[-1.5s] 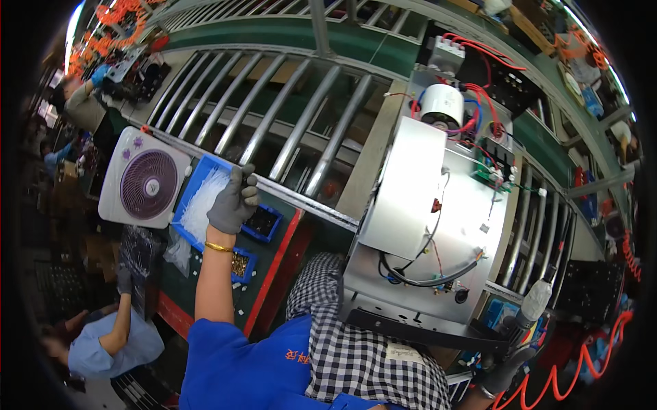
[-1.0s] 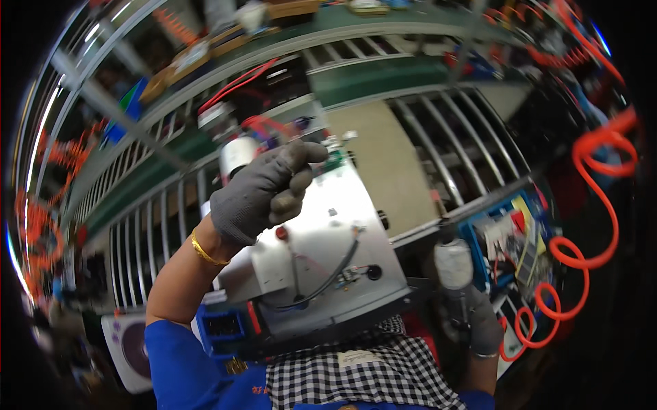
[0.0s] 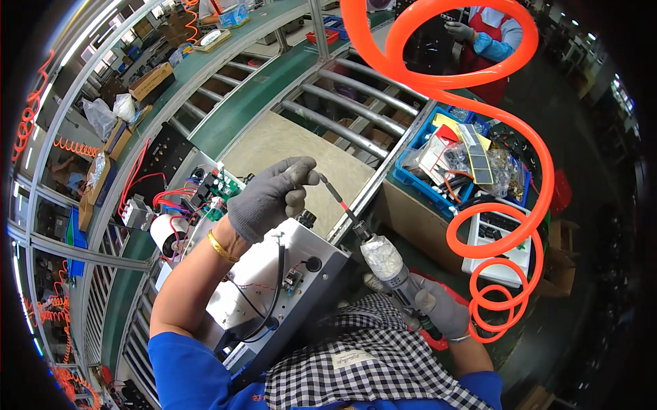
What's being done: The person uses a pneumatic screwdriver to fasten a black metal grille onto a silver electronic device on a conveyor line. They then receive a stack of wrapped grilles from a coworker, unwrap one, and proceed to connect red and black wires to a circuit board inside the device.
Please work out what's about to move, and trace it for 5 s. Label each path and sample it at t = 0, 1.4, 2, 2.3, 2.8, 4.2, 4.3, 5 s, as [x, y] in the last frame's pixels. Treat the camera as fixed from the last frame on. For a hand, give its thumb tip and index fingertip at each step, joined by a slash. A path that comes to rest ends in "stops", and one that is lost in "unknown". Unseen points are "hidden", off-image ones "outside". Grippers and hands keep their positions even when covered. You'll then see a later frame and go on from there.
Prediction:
pneumatic screwdriver: [385, 262] [418, 283] [406, 320] [407, 318] [411, 313] [420, 306] [421, 305] [411, 326]
left hand: [303, 161]/[311, 166] [345, 241]/[348, 205] [335, 265]/[335, 264] [339, 268]/[339, 264] [340, 265]/[342, 260] [138, 336]/[156, 321] [139, 348]/[157, 337] [304, 382]/[317, 374]
right hand: [427, 292]/[394, 296] [447, 311]/[421, 310] [426, 340]/[423, 329] [430, 333]/[428, 323] [433, 338]/[426, 329] [431, 325]/[427, 320] [432, 324]/[428, 319] [434, 341]/[420, 331]

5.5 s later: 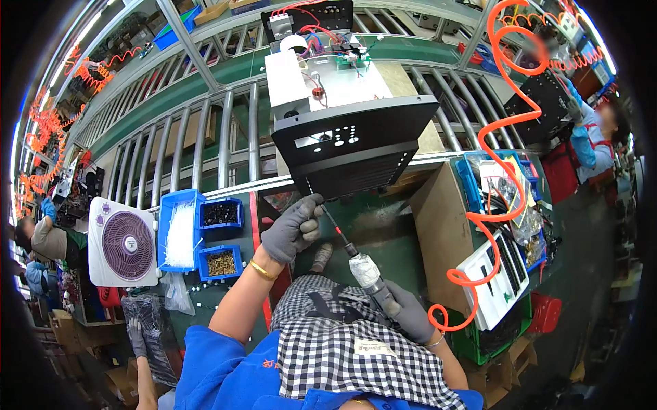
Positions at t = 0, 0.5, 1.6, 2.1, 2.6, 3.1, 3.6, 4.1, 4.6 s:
pneumatic screwdriver: [366, 274] [345, 271] [330, 277] [327, 260] [326, 259] [326, 258] [324, 253] [327, 251] [330, 248]
left hand: [305, 197]/[319, 199] [288, 194]/[306, 202] [291, 198]/[306, 205] [299, 182]/[313, 188] [297, 180]/[312, 185] [293, 180]/[312, 183] [295, 178]/[313, 183] [294, 188]/[296, 183] [309, 192]/[306, 184]
right hand: [383, 300]/[373, 287] [361, 300]/[354, 283] [341, 303]/[337, 293] [341, 281]/[330, 290] [339, 281]/[328, 284] [338, 280]/[328, 283] [336, 275]/[327, 282] [333, 278]/[330, 267] [342, 271]/[334, 267]

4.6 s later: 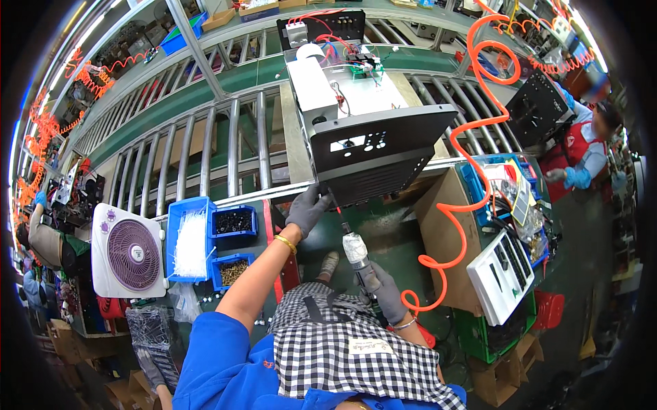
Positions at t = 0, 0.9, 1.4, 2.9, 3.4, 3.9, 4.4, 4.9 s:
pneumatic screwdriver: [355, 251] [351, 250] [346, 252] [363, 261] [362, 260] [362, 261] [359, 274] [384, 282]
left hand: [328, 198]/[323, 190] [326, 197]/[322, 190] [327, 196]/[323, 186] [211, 264]/[220, 269] [215, 268]/[223, 272] [207, 268]/[219, 268] [273, 230]/[283, 230] [343, 217]/[350, 224]
right hand: [370, 272]/[358, 270] [365, 272]/[351, 279] [359, 273]/[345, 279] [378, 274]/[368, 287] [377, 274]/[369, 287] [377, 274]/[369, 288] [376, 293]/[368, 289] [400, 307]/[388, 296]

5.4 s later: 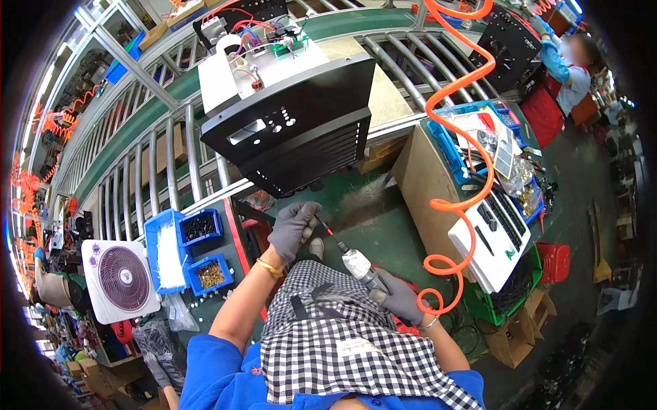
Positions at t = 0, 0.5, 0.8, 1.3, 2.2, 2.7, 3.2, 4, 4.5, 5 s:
pneumatic screwdriver: [357, 265] [365, 248] [371, 235] [397, 192] [360, 182] [351, 175] [347, 173] [353, 171] [346, 170] [348, 182]
small brass screw: hidden hidden hidden [383, 138] [342, 145] [332, 141] hidden hidden hidden hidden
left hand: [311, 202]/[319, 210] [333, 177]/[339, 189] [340, 164]/[349, 175] [340, 188]/[342, 180] [321, 175]/[320, 159] [319, 174]/[318, 159] [320, 175]/[318, 160] [318, 181]/[309, 168] [315, 173]/[315, 159] [311, 207]/[314, 203]
right hand: [371, 293]/[368, 272] [372, 276]/[373, 258] [383, 257]/[376, 247] [403, 207]/[394, 205] [364, 200]/[358, 179] [354, 196]/[350, 172] [346, 191]/[345, 170] [350, 193]/[353, 164] [347, 189]/[347, 163] [349, 203]/[346, 174]

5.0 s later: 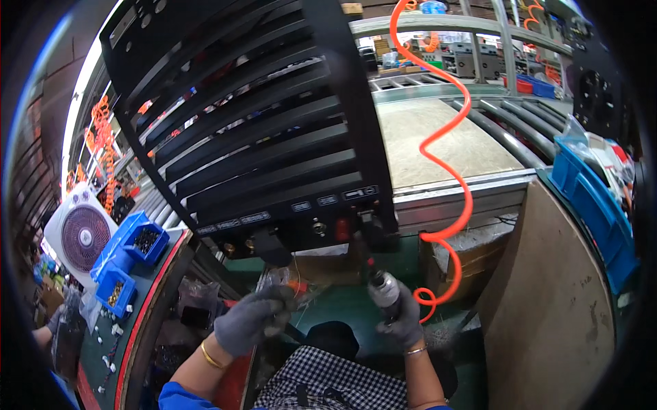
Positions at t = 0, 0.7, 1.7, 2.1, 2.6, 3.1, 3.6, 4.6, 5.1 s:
pneumatic screwdriver: [384, 292] [325, 318] [351, 303] [339, 290] [326, 285] [335, 282] [288, 312] [275, 294] [268, 293]
small brass screw: hidden [240, 269] [303, 236] [296, 226] hidden hidden hidden hidden hidden
left hand: [278, 303]/[294, 301] [225, 264]/[246, 268] [199, 227]/[203, 217] [200, 226]/[209, 225] [198, 224]/[207, 231] [260, 298]/[266, 294] [195, 265]/[217, 264] [182, 225]/[198, 209] [201, 225]/[213, 210]
right hand: [370, 332]/[387, 278] [334, 358]/[339, 309] [348, 339]/[355, 293] [335, 327]/[341, 281] [319, 319]/[330, 277] [322, 320]/[340, 274] [301, 348]/[300, 300] [282, 331]/[285, 290] [263, 324]/[273, 280]

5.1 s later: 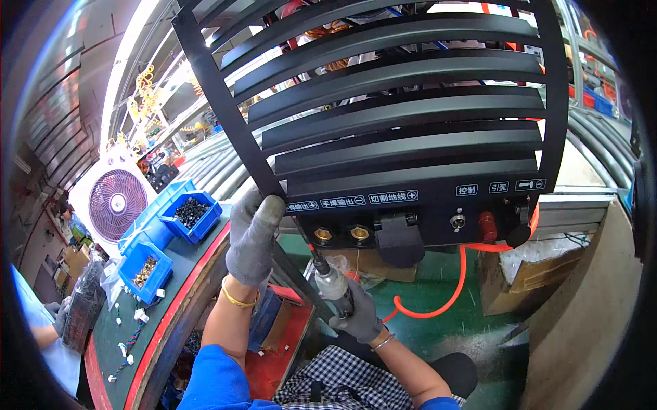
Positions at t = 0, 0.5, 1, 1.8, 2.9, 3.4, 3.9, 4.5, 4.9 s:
pneumatic screwdriver: [333, 287] [327, 289] [329, 283] [320, 281] [471, 330] hidden hidden hidden hidden
silver electronic device with black grille: [390, 118] [390, 118] [390, 118] [390, 118] [385, 53] [364, 6] outside outside outside
left hand: [278, 198]/[292, 180] [274, 201]/[285, 186] [292, 259]/[293, 233] [329, 288]/[325, 258] [298, 225]/[308, 217] [199, 121]/[251, 143] outside [229, 21]/[248, 26] [260, 26]/[278, 27]
right hand: [322, 323]/[340, 272] [317, 323]/[333, 277] [320, 323]/[336, 272] [313, 325]/[329, 273] [481, 353]/[488, 327] [590, 243]/[595, 261] [570, 247]/[579, 254] [567, 267]/[577, 270] [560, 268]/[568, 269]

